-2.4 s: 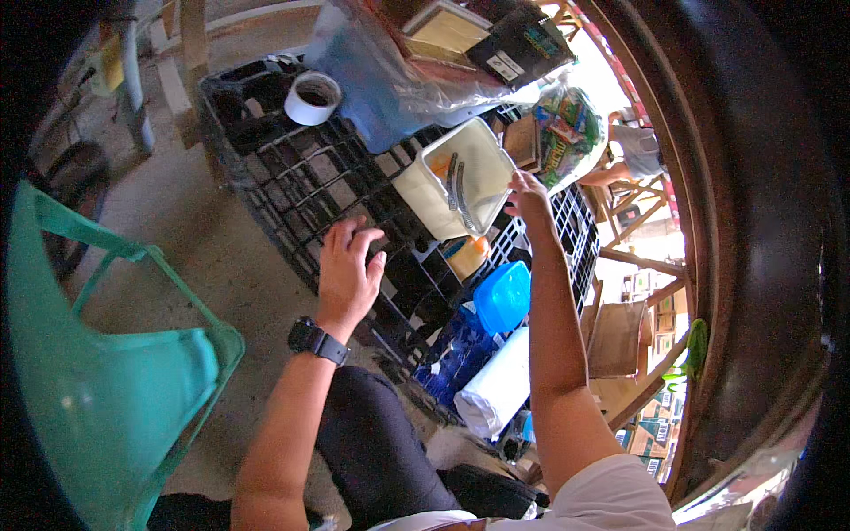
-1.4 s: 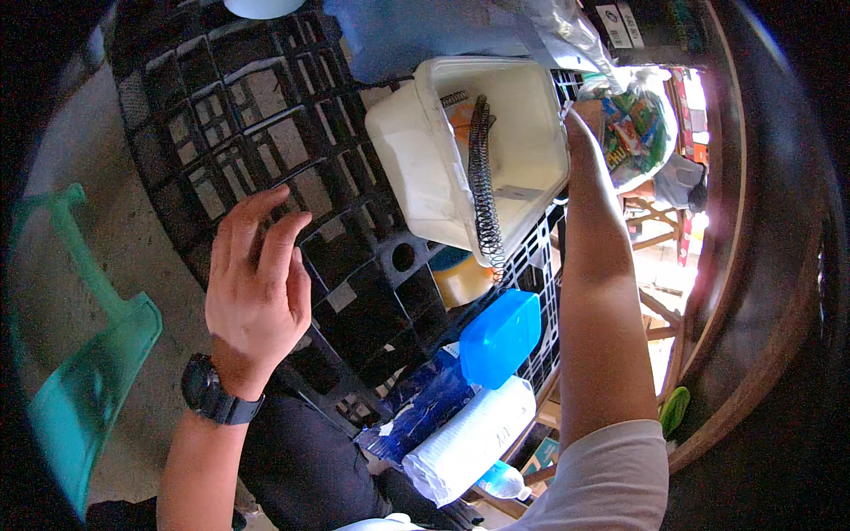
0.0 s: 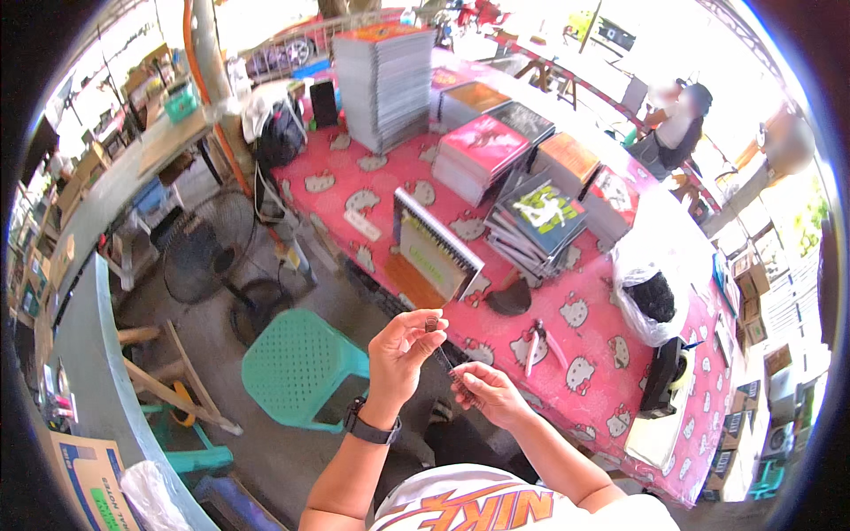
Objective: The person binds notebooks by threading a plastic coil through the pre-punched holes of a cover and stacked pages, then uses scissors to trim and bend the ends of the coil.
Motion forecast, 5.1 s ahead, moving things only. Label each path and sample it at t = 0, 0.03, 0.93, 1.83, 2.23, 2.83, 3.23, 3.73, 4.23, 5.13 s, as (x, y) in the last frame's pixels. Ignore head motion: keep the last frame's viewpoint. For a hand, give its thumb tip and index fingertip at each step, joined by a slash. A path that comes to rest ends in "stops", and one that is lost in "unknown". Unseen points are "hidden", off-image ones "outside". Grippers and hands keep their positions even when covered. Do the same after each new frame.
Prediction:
black spiral binding coil: (445, 358) (452, 354) (599, 304) (482, 270) (480, 266) (497, 262) (486, 263) (483, 276) (474, 276) (484, 277)
notebook with dark blue badminton cover: (438, 236) (438, 236) (439, 237) (433, 222) (437, 209) (439, 202) (436, 196) (436, 201) (433, 205) (438, 200)
left hand: (443, 336)/(435, 312) (454, 333)/(442, 307) (432, 246)/(415, 206) (403, 186)/(411, 188) (461, 260)/(463, 218) (474, 272)/(488, 244) (462, 249)/(467, 243) (461, 257)/(464, 249) (455, 263)/(465, 255) (460, 252)/(462, 246)
right hand: (467, 378)/(453, 375) (477, 373)/(463, 368) (605, 289)/(599, 286) (465, 264)/(469, 259) (469, 260)/(472, 260) (489, 256)/(492, 262) (477, 264)/(482, 256) (473, 279)/(474, 267) (468, 270)/(474, 263) (474, 281)/(480, 269)

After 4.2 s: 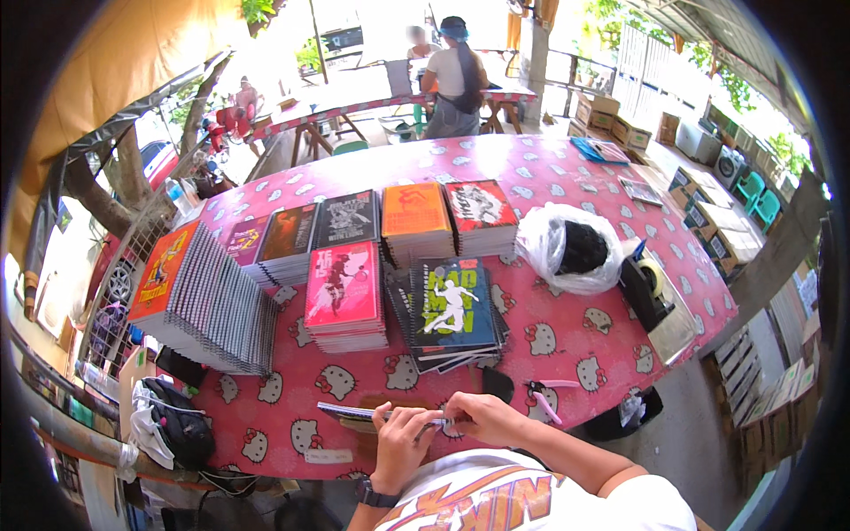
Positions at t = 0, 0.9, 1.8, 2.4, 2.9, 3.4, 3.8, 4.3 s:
black spiral binding coil: (458, 422) (467, 416) (468, 411) (486, 431) (490, 418) (486, 430) (486, 428) (465, 430)
black rubber pad: (497, 385) (497, 385) (497, 385) (492, 392) (466, 400) (461, 419) (449, 403) (438, 409)
left hand: (435, 428)/(437, 418) (431, 420)/(429, 418) (442, 419)/(439, 414) (449, 428)/(445, 421) (446, 426)/(440, 422) (432, 430)/(424, 419) (423, 430)/(408, 406) (415, 428)/(401, 401)
right hand: (450, 424)/(447, 412) (463, 426)/(458, 414) (472, 418)/(463, 409) (499, 403)/(498, 374) (490, 390)/(465, 400) (466, 421)/(447, 408) (459, 410)/(440, 400) (449, 414)/(432, 405)

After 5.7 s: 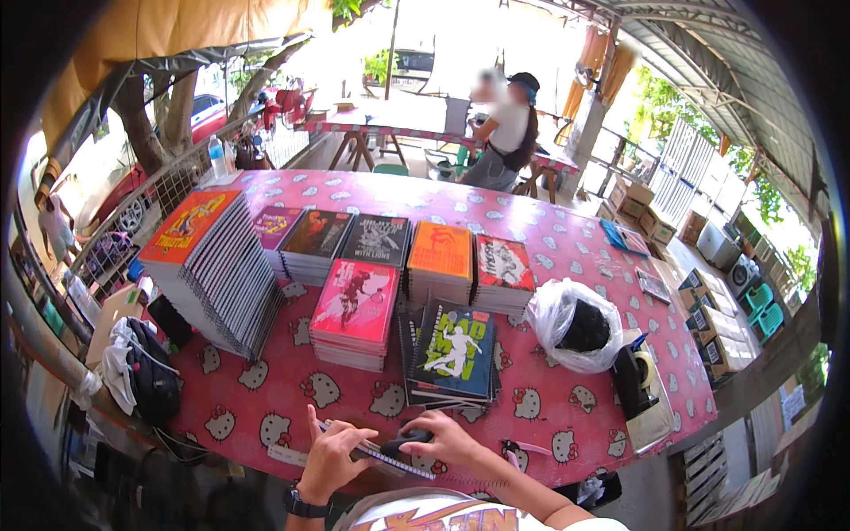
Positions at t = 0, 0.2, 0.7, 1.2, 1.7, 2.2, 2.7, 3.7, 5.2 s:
black spiral binding coil: (445, 478) (437, 477) (415, 464) (400, 462) (385, 453) (393, 451) hidden hidden hidden
notebook with dark blue badminton cover: (376, 453) (377, 452) (384, 449) (382, 449) (386, 447) (392, 451) (382, 452) (458, 356) (461, 359)
wooden binding stand with green label: (372, 475) (372, 475) (372, 475) (372, 475) (372, 475) (372, 475) (372, 475) (242, 421) (198, 376)
black rubber pad: (406, 445) (396, 445) (403, 429) (391, 425) (375, 420) (364, 412) (368, 404) (368, 404) (151, 344)
left hand: (374, 460)/(375, 440) (374, 462)/(372, 433) (346, 437)/(327, 406) (338, 432)/(326, 403) (331, 427)/(330, 406) (335, 430)/(338, 416) (379, 446)/(371, 440) (221, 420)/(204, 409) (155, 354)/(148, 346)
right hand: (404, 449)/(405, 431) (396, 453)/(393, 436) (397, 442)/(395, 427) (395, 428)/(378, 425) (378, 426)/(358, 420) (355, 432)/(350, 402) (373, 447)/(382, 432) (460, 357)/(464, 337) (441, 450)/(436, 445)

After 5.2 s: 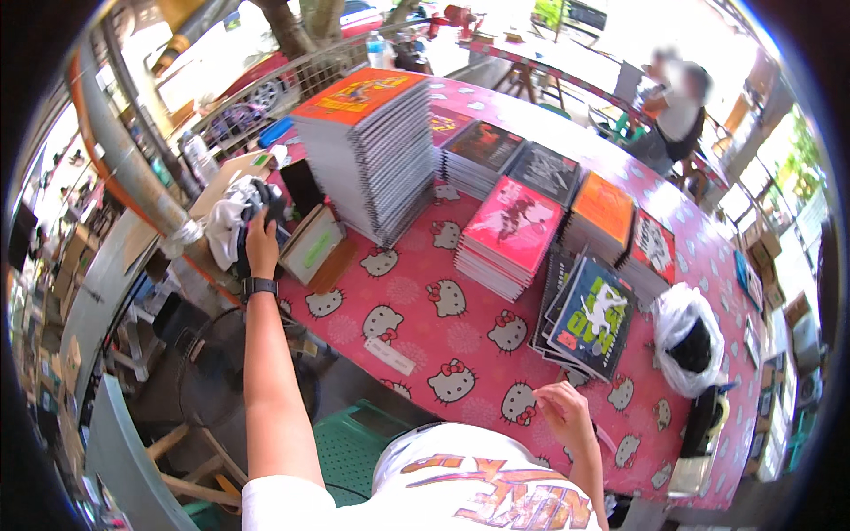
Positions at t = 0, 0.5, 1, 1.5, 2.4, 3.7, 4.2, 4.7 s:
notebook with dark blue badminton cover: (592, 319) (592, 319) (580, 314) (579, 316) (621, 526) (625, 497) (604, 467) (529, 374)
stack of dark blue badminton notebooks: (584, 321) (584, 321) (577, 316) (576, 319) (645, 519) (644, 490) (627, 444) (530, 377)
left hand: (272, 220)/(266, 212) (397, 263)/(403, 251) (550, 299)/(544, 293) (559, 295)/(555, 307) (621, 497)/(663, 486) (616, 476)/(648, 452) (578, 449)/(613, 393) (492, 369)/(509, 361)
right hand: (540, 401)/(538, 393) (628, 391)/(624, 386) (599, 329)/(601, 321) (591, 326)/(594, 323) outside (622, 509)/(641, 509) (599, 479)/(623, 463) (560, 377)/(574, 343)

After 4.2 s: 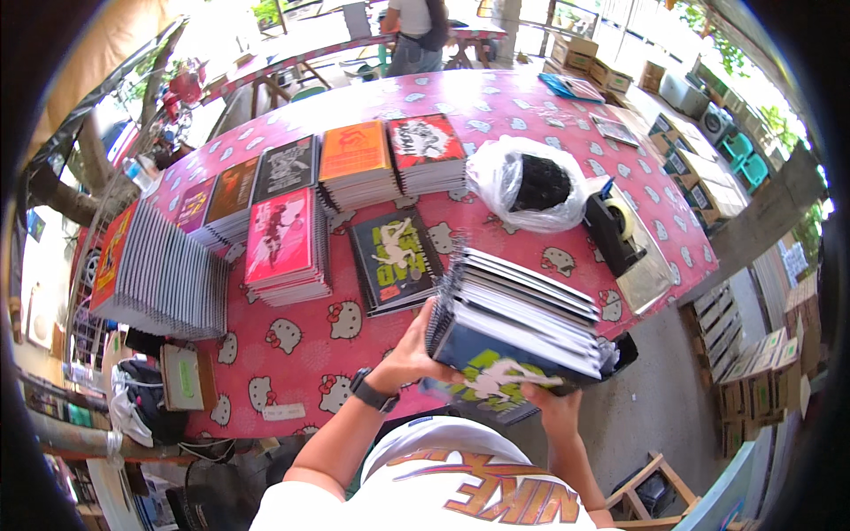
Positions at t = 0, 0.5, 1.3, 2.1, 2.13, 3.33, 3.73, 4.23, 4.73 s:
notebook with dark blue badminton cover: (502, 378) (358, 354) (399, 255) (393, 274) (393, 275) (395, 266) (395, 270) (396, 266) (415, 261)
stack of dark blue badminton notebooks: (511, 339) (366, 353) (400, 259) (395, 278) (395, 278) (395, 270) (396, 274) (396, 269) (416, 267)
left hand: (460, 381)/(462, 303) (332, 371)/(352, 348) (350, 249)/(382, 252) (332, 317)/(346, 307) (329, 315)/(346, 303) (328, 312)/(342, 294) (328, 308)/(337, 291) (320, 291)/(347, 282) (377, 268)/(389, 268)
right hand: (515, 387)/(535, 351) (383, 336)/(390, 291) (444, 248)/(433, 260) (509, 334)/(517, 310) (509, 317)/(517, 296) (435, 226)/(429, 228) (432, 222)/(425, 221) (454, 238)/(444, 240) (433, 300)/(442, 286)

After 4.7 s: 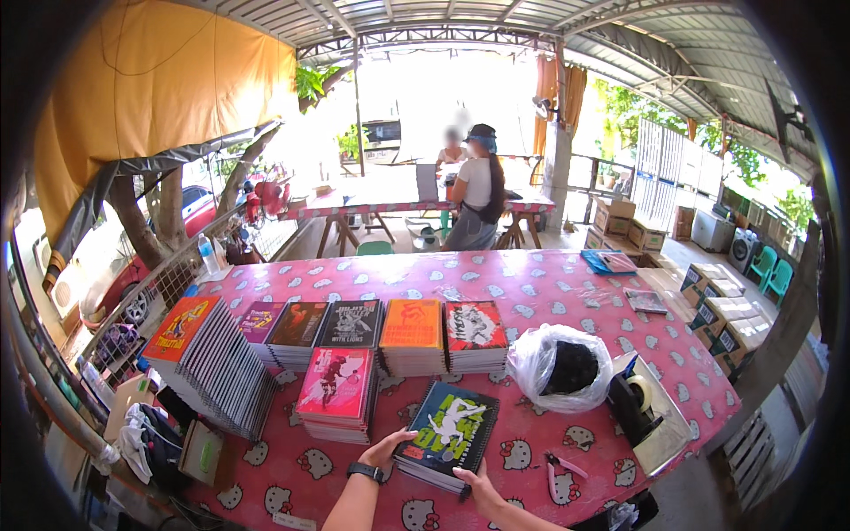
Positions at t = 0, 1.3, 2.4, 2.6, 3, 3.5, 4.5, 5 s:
pink-handled cutting pliers: (560, 471) (560, 471) (560, 471) (560, 471) (556, 470) (511, 471) (478, 483) (476, 484)
left hand: (414, 431)/(425, 432) (374, 436)/(407, 437) (461, 485)/(435, 495) (459, 482)/(436, 495) (455, 481)/(436, 491) (455, 485)/(436, 489) (450, 487)/(439, 489) (449, 488)/(439, 493)
right hand: (459, 465)/(470, 454) (559, 491)/(583, 465) (563, 485)/(567, 452) (553, 489)/(567, 451) (549, 490)/(565, 455) (512, 491)/(495, 476) (487, 494)/(490, 470) (485, 490)/(492, 482)

